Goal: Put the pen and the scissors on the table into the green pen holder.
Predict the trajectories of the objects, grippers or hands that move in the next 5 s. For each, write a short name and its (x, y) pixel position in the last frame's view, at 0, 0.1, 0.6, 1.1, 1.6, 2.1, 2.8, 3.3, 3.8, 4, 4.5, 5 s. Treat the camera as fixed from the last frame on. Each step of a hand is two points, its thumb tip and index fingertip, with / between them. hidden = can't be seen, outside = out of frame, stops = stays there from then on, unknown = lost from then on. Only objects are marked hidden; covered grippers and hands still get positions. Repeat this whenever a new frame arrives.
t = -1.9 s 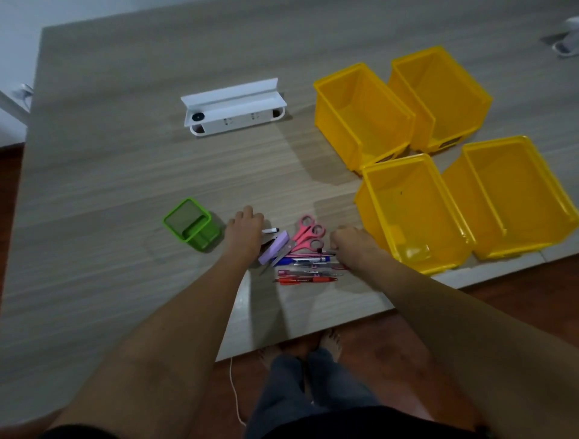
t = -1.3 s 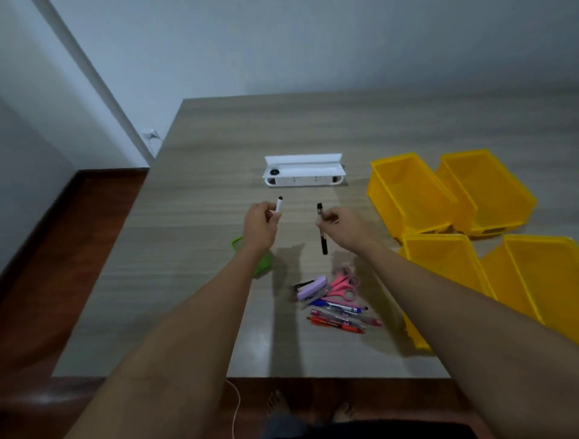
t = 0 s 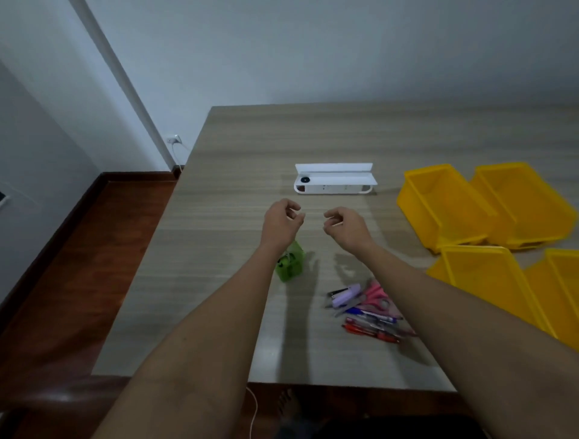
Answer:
blue and white pen: (371, 315) (371, 315) (371, 315) (384, 319) (387, 313) (357, 241) (272, 224) (282, 249) stops
clear pen with pink cap: (394, 328) (394, 328) (394, 328) (395, 334) (397, 325) (382, 278) (289, 229) (285, 240) stops
left hand: (302, 214)/(298, 210) (318, 226)/(314, 223) (367, 297)/(365, 294) (377, 312)/(376, 309) (370, 308)/(377, 295) (356, 248)/(354, 244) (272, 221)/(268, 219) (274, 224)/(268, 220) (333, 233)/(330, 231) (354, 267)/(351, 265) (371, 313)/(373, 308) (369, 305)/(371, 296)
right hand: (330, 228)/(326, 219) (350, 238)/(345, 232) (403, 320)/(398, 315) (417, 342)/(412, 329) (421, 326)/(413, 317) (390, 266)/(387, 256) (290, 211)/(293, 205) (287, 219)/(293, 214) (354, 240)/(359, 238) (377, 278)/(378, 274) (394, 341)/(390, 338) (402, 340)/(398, 334)

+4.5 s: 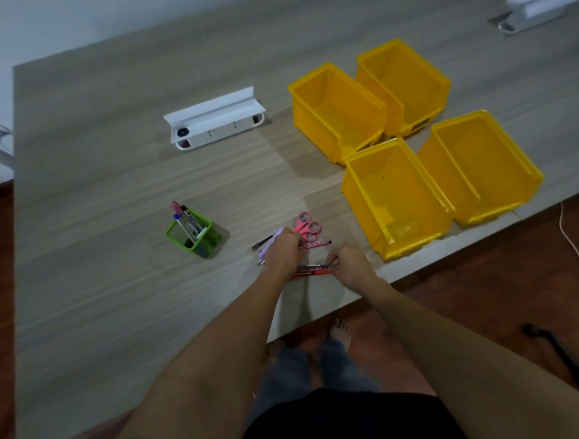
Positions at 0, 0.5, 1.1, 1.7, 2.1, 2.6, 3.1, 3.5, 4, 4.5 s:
pink pencil with black tip: (315, 245) (317, 242) (253, 192) (152, 209) (165, 218) (173, 223) stops
clear pen with dark tip: (314, 267) (317, 264) (296, 220) (185, 209) (187, 215) (190, 228) hidden hidden hidden hidden
red pen: (310, 273) (310, 273) (310, 273) (310, 273) (310, 273) (310, 273) (310, 273) (303, 272) (303, 269) (256, 213)
purple stapler: (270, 244) (270, 244) (270, 244) (270, 244) (270, 244) (270, 244) (270, 244) (278, 237) (274, 232) (214, 199)
left hand: (303, 251)/(304, 245) (299, 243)/(299, 233) (256, 197)/(253, 197) (146, 208)/(145, 210) (165, 219)/(162, 219) (161, 197)/(152, 191) (269, 211)/(266, 210) (287, 233)/(277, 231) (275, 226)/(269, 228) (214, 186)/(205, 184)
right hand: (330, 267)/(327, 265) (337, 263)/(333, 259) (295, 210)/(293, 199) (176, 193)/(180, 184) (181, 203)/(182, 196) (193, 199)/(197, 184) (304, 227)/(300, 223) (322, 281)/(323, 267) (324, 265)/(323, 262) (254, 200)/(254, 193)

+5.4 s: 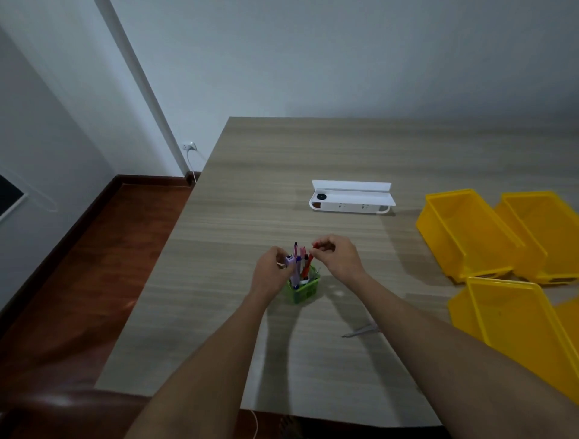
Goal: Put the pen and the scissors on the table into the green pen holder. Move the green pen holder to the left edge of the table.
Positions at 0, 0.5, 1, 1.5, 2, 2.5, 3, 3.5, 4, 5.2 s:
pink pencil with black tip: (296, 259) (296, 259) (296, 259) (296, 259) (296, 259) (296, 259) (296, 259) (296, 259) (296, 259) (294, 242)
red pen: (308, 262) (310, 277) (310, 277) (310, 277) (310, 277) (310, 277) (310, 277) hidden hidden hidden
purple stapler: (292, 270) (295, 280) (295, 280) (295, 280) (295, 280) (295, 280) (295, 280) (295, 280) (295, 280) (289, 255)
pink scissors: (386, 321) (386, 321) (386, 321) (388, 321) (374, 309) (355, 252) (300, 234) (291, 264) (306, 265) (308, 248)
pink scissors: (390, 329) (390, 329) (390, 329) (393, 329) (385, 325) (375, 268) (326, 237) (309, 265) (313, 269) (315, 252)
green pen holder: (304, 285) (304, 285) (304, 285) (304, 285) (304, 285) (304, 285) (304, 285) (304, 285) (304, 285) (303, 262)
left hand: (295, 263)/(287, 260) (311, 240)/(313, 233) (384, 289)/(386, 285) (394, 303)/(398, 304) (380, 284)/(383, 287) (352, 232)/(352, 231) (291, 219)/(291, 221) (287, 260)/(285, 262) (274, 287)/(272, 279) (295, 273)/(294, 253)
right hand: (311, 251)/(315, 246) (348, 251)/(350, 249) (415, 319)/(418, 326) (411, 330)/(416, 332) (404, 325)/(410, 336) (388, 254)/(390, 266) (340, 226)/(342, 226) (317, 259)/(318, 257) (337, 260)/(330, 264) (310, 274)/(310, 262)

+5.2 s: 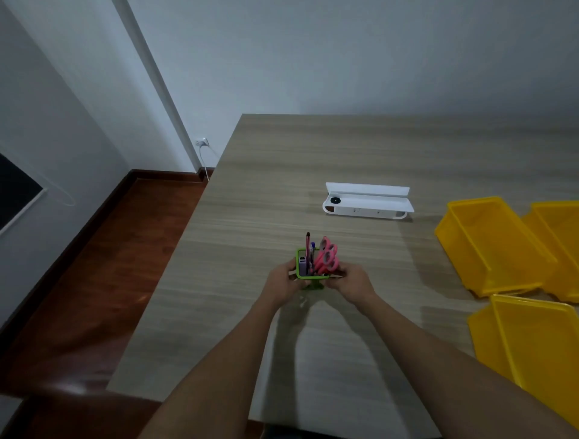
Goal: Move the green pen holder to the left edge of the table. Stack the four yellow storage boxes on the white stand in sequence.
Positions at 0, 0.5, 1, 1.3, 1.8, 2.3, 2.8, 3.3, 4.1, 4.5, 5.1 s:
pink pencil with black tip: (308, 251) (252, 217) (207, 197) (198, 190) (196, 182) (199, 182) (199, 182) (199, 182) hidden hidden hidden
purple stapler: (302, 264) (248, 231) (205, 208) (197, 201) (196, 195) stops
pink scissors: (322, 257) (264, 223) (218, 200) (207, 193) (206, 187) stops
pink scissors: (329, 262) (269, 228) (222, 204) (211, 197) (210, 190) stops
green pen holder: (316, 272) (258, 239) (216, 215) (207, 207) stops
yellow storage box: (529, 348) (529, 348) (529, 348) (529, 348) (529, 348) (529, 348) (529, 348) (529, 348) (532, 373) (439, 319) (378, 235)
left hand: (308, 284)/(307, 262) (249, 248)/(254, 230) (202, 222)/(208, 207) (195, 213)/(200, 200) (194, 207)/(199, 196) (206, 227)/(204, 223) (276, 221)/(271, 209) (385, 255)/(369, 238) (509, 339)/(493, 337) (413, 281)/(412, 284) (350, 227)/(359, 226)
right hand: (324, 285)/(324, 272) (260, 248)/(264, 236) (214, 223)/(218, 213) (205, 213)/(211, 204) (200, 204)/(207, 197) (231, 214)/(245, 206) (306, 227)/(321, 217) (425, 256)/(434, 241) (574, 361)/outside (476, 301)/(477, 307) (410, 235)/(400, 231)

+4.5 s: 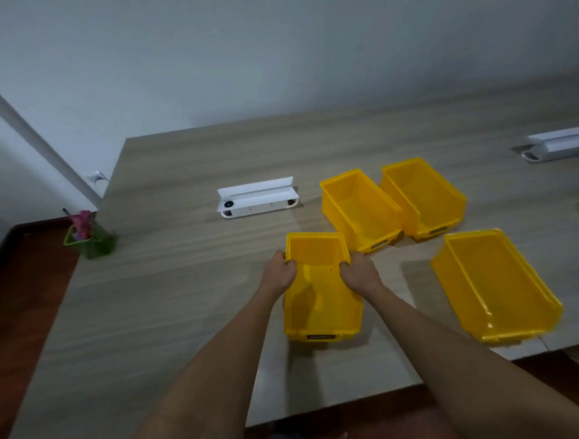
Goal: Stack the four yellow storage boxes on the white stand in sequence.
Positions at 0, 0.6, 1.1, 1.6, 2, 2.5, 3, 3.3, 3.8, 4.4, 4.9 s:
yellow storage box: (321, 286) (262, 230) (264, 226) (267, 240) stops
yellow storage box: (361, 210) (361, 210) (361, 210) (361, 210) (356, 221) (354, 231) (303, 196) (271, 202) (265, 208) (263, 205) (262, 204)
left hand: (292, 261)/(293, 263) (233, 227)/(242, 224) (238, 227)/(243, 218) (257, 202)/(246, 193) (324, 192)/(321, 189) (336, 192)/(330, 193) (275, 152)/(272, 152) (234, 166)/(236, 160) (226, 176)/(229, 172) stops
right hand: (343, 262)/(343, 266) (285, 221)/(279, 220) (288, 222)/(280, 216) (316, 196)/(313, 191) (368, 189)/(368, 178) (376, 192)/(376, 200) (327, 150)/(324, 159) (290, 158)/(294, 172) (279, 169)/(277, 182) stops

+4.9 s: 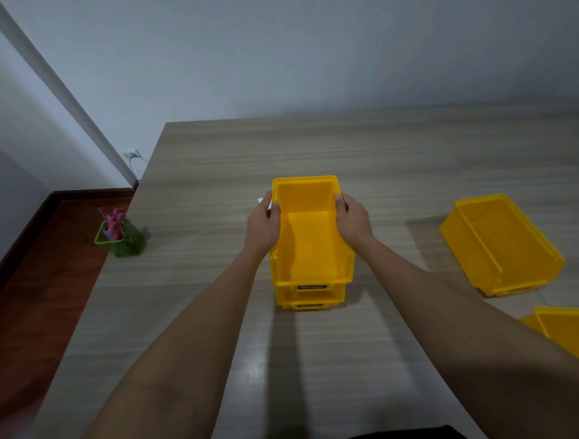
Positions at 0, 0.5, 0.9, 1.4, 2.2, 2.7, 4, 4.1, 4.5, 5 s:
yellow storage box: (311, 233) (313, 234) (319, 259) stops
yellow storage box: (555, 327) (555, 327) (555, 327) (555, 327) (565, 371) (487, 339) (315, 193) stops
left hand: (278, 200)/(280, 192) (278, 201)/(277, 192) (284, 195)/(267, 187) (408, 238)/(389, 217) (577, 359)/(550, 342) (494, 312)/(482, 301) (269, 158)/(274, 168) (269, 159)/(275, 170) stops
right hand: (338, 196)/(330, 207) (338, 195)/(331, 196) (353, 196)/(356, 195) (460, 237)/(468, 217) outside (561, 317)/(556, 312) (349, 154)/(348, 169) (349, 153)/(350, 170) (349, 156)/(348, 172) (350, 159)/(348, 166)

